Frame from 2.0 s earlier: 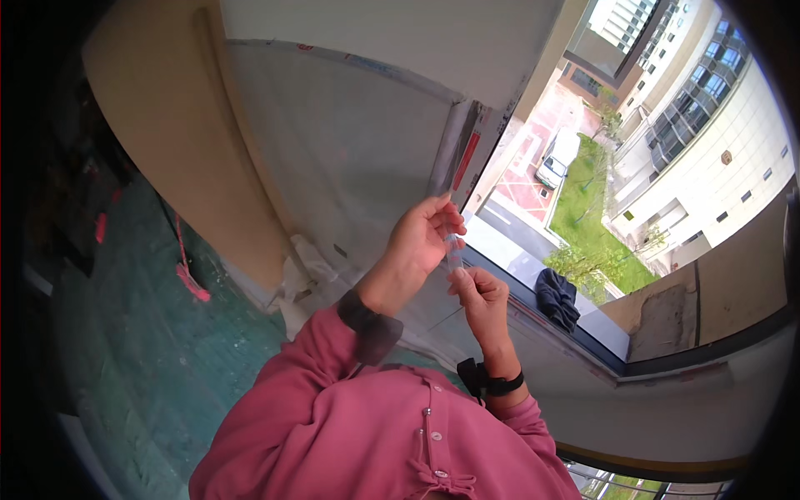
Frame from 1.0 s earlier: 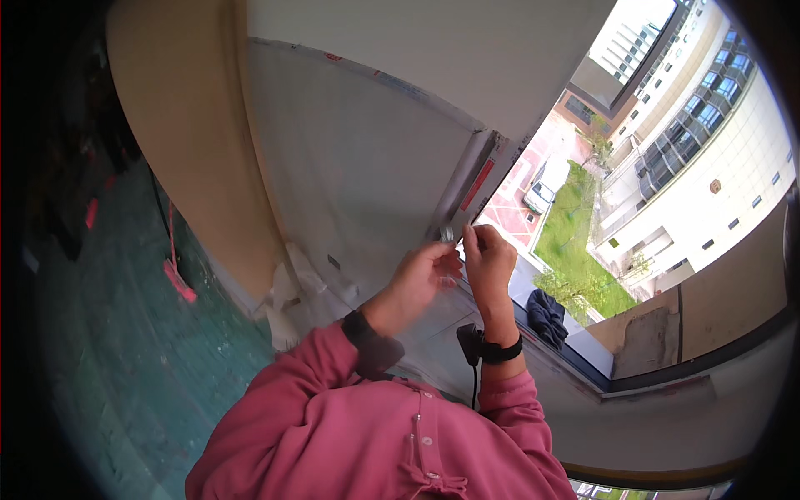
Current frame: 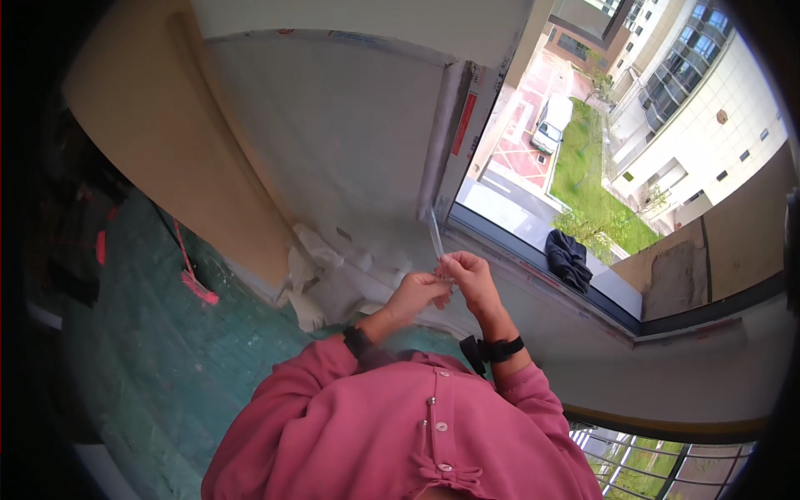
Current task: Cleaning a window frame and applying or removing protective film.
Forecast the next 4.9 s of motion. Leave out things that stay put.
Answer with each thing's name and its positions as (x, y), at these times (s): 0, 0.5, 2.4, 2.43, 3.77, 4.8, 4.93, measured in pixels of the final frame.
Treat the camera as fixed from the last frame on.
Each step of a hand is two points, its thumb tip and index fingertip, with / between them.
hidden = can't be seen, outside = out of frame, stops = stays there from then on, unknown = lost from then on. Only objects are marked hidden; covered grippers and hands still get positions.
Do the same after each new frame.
strip of clear protective film: (438, 242) (442, 267) (468, 298) (465, 299) (472, 291) hidden hidden
left hand: (448, 283)/(451, 290) (435, 260)/(443, 270) (468, 300)/(473, 289) (466, 301)/(470, 289) (464, 289)/(467, 282) (430, 222)/(435, 237) (436, 223)/(438, 239)
right hand: (448, 258)/(441, 260) (454, 299)/(455, 302) (482, 295)/(477, 294) (478, 296)/(473, 294) (471, 300)/(476, 291) (543, 206)/(548, 187) (543, 214)/(542, 206)

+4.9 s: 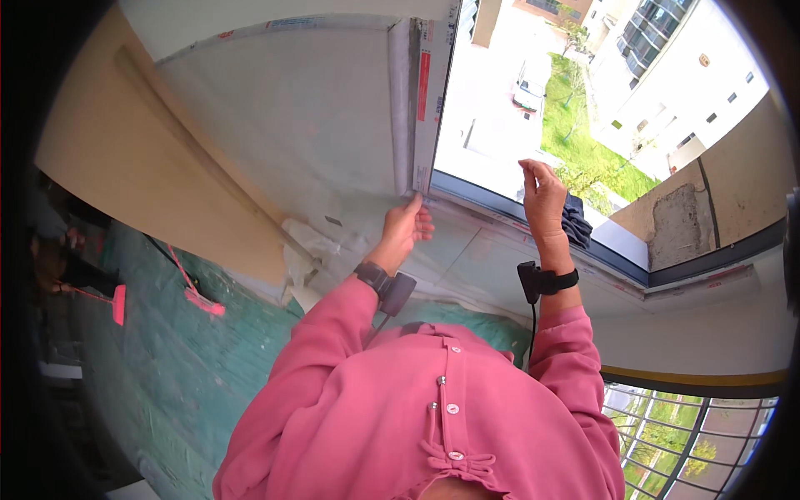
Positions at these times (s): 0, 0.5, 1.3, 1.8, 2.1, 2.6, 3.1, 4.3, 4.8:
left hand: (418, 194)/(424, 210) (420, 195)/(425, 209) (425, 199)/(429, 212) (416, 197)/(419, 209) (414, 203)/(419, 211) (406, 194)/(414, 207) (390, 193)/(398, 207) (402, 197)/(410, 211) (413, 209)/(416, 214)
right hand: (528, 169)/(526, 161) (524, 163)/(529, 151) (558, 124)/(563, 93) (522, 161)/(522, 156) (494, 190)/(494, 187) (495, 194)/(495, 193) (484, 195)/(485, 195) (492, 195)/(494, 190) (493, 194)/(494, 189)

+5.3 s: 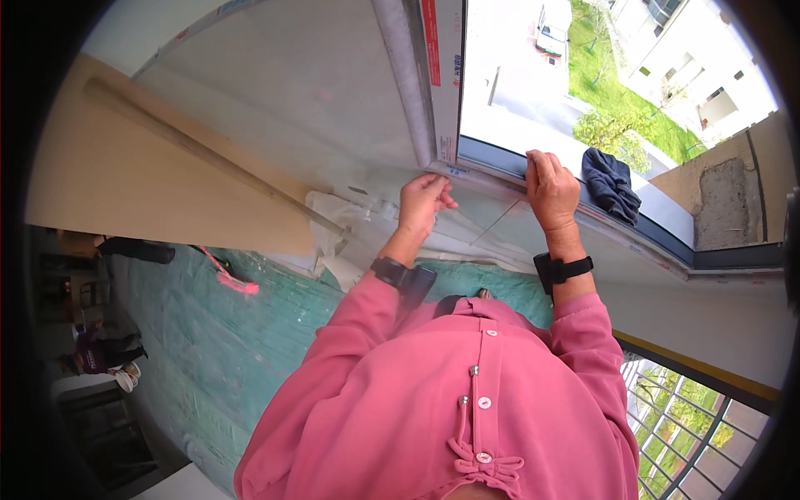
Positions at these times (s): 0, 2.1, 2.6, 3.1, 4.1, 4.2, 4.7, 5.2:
left hand: (442, 176)/(447, 180) (446, 170)/(451, 177) (430, 172)/(440, 184) (485, 150)/(486, 144) (495, 162)/(493, 152) (490, 159)/(488, 153) (481, 163)/(477, 152) (480, 160)/(480, 155)
right hand: (532, 162)/(533, 157) (532, 161)/(533, 157) (538, 166)/(537, 158) (526, 166)/(528, 161) (777, 273)/(770, 273) (777, 269)/(768, 271) (773, 271)/(769, 276) (765, 271)/(768, 280)

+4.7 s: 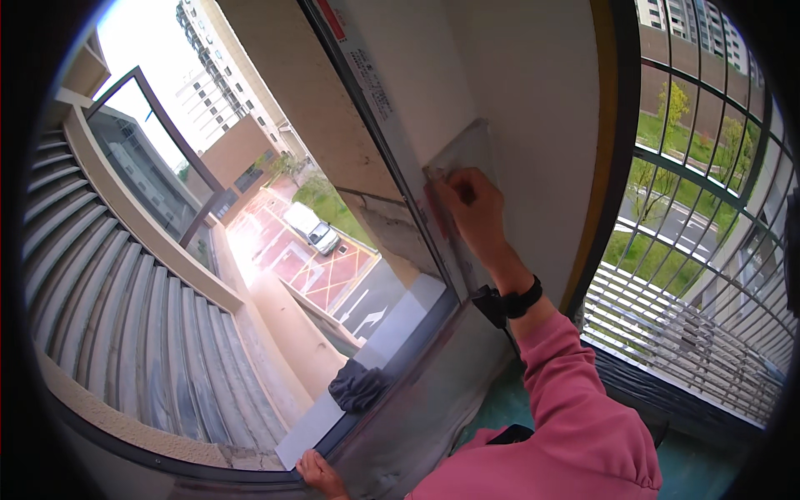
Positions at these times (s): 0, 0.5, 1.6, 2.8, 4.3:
left hand: (320, 456)/(314, 451) (315, 458)/(313, 455) (316, 450)/(315, 446) (330, 426)/(334, 432) (329, 424)/(333, 430)
right hand: (442, 184)/(451, 187) (443, 200)/(454, 190) (446, 161)/(447, 175) (338, 424)/(332, 411) (348, 399)/(339, 383)

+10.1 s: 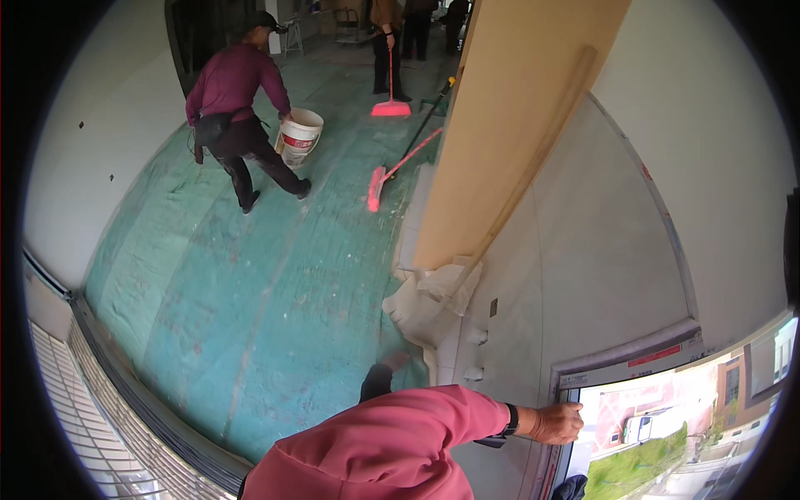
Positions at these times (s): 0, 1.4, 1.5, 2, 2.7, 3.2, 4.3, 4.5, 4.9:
left hand: (572, 439)/(565, 435) (582, 450)/(584, 442) (542, 446)/(544, 440) (399, 419)/(402, 416) (318, 384)/(313, 387) (263, 381)/(263, 386) (281, 369)/(278, 373) (278, 372)/(275, 375) (278, 383)/(274, 385)

